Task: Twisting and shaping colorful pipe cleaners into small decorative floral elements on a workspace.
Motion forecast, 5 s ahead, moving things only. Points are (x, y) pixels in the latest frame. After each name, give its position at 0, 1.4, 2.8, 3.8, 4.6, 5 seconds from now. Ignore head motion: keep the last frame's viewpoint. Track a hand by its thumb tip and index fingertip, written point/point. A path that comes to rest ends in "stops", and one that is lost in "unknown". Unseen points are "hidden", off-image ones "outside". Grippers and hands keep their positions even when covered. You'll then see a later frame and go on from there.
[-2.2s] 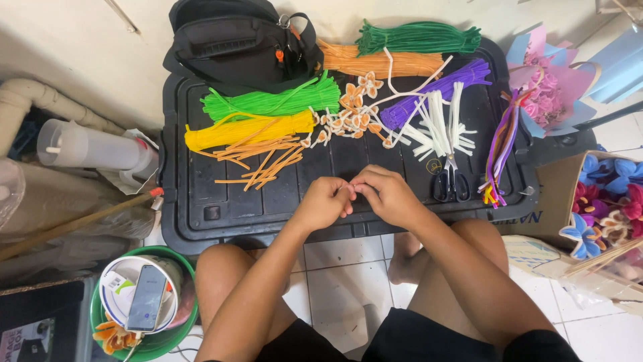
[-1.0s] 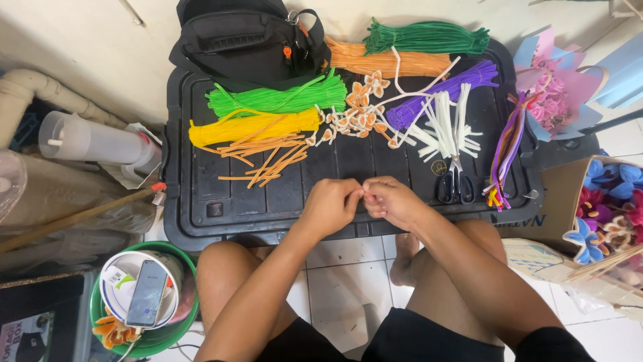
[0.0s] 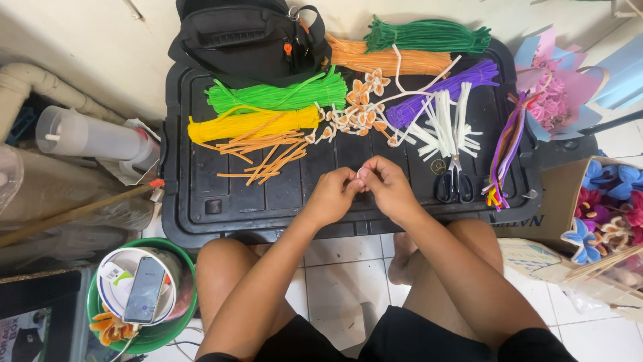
left hand: (362, 179)/(359, 184) (356, 176)/(354, 189) (356, 178)/(352, 191) (357, 178)/(356, 190) (360, 178)/(359, 195) (356, 178)/(352, 199)
right hand: (362, 170)/(359, 177) (364, 166)/(358, 176) (367, 173)/(361, 179) (365, 171)/(365, 178) (364, 173)/(362, 170) (361, 173)/(373, 188)

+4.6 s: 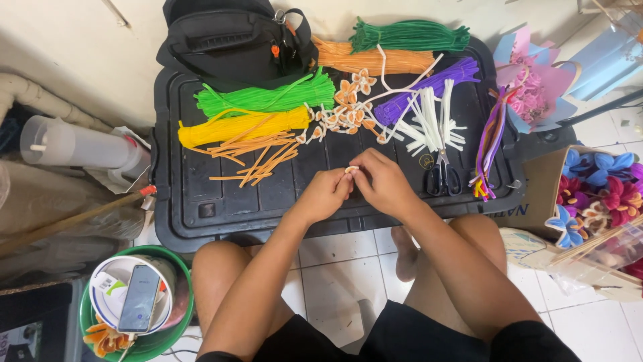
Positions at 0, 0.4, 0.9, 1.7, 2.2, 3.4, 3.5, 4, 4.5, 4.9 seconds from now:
small orange and white pipe cleaner petal: (352, 170) (348, 173) (334, 163) (329, 166) (331, 170) (327, 161) (325, 159) (341, 166) (344, 161) (346, 165)
left hand: (350, 175)/(350, 191) (347, 175)/(344, 196) (331, 165)/(344, 178) (331, 169)/(333, 174) (331, 172)/(334, 180) (331, 161)/(336, 162) (329, 158)/(334, 160) (345, 170)/(347, 175) stops
right hand: (354, 169)/(352, 166) (351, 169)/(363, 183) (350, 164)/(349, 165) (340, 167)/(339, 172) (343, 172)/(346, 184) (343, 166)/(339, 182) (345, 163)/(343, 171) (346, 164)/(342, 161) (347, 162)/(346, 155) (351, 169)/(354, 163)

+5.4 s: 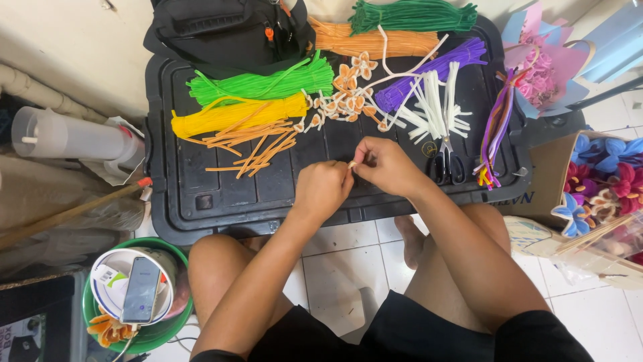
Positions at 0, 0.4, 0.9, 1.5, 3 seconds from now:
small orange and white pipe cleaner petal: (352, 164) (351, 166) (350, 171) (346, 165) (343, 153)
left hand: (349, 171)/(342, 180) (348, 174)/(342, 185) (346, 176)/(341, 186) (343, 172)/(338, 183) (346, 161)/(355, 167)
right hand: (358, 166)/(357, 162) (358, 171)/(359, 168) (357, 171)/(355, 169) (350, 165)/(347, 162) (347, 152)/(343, 147)

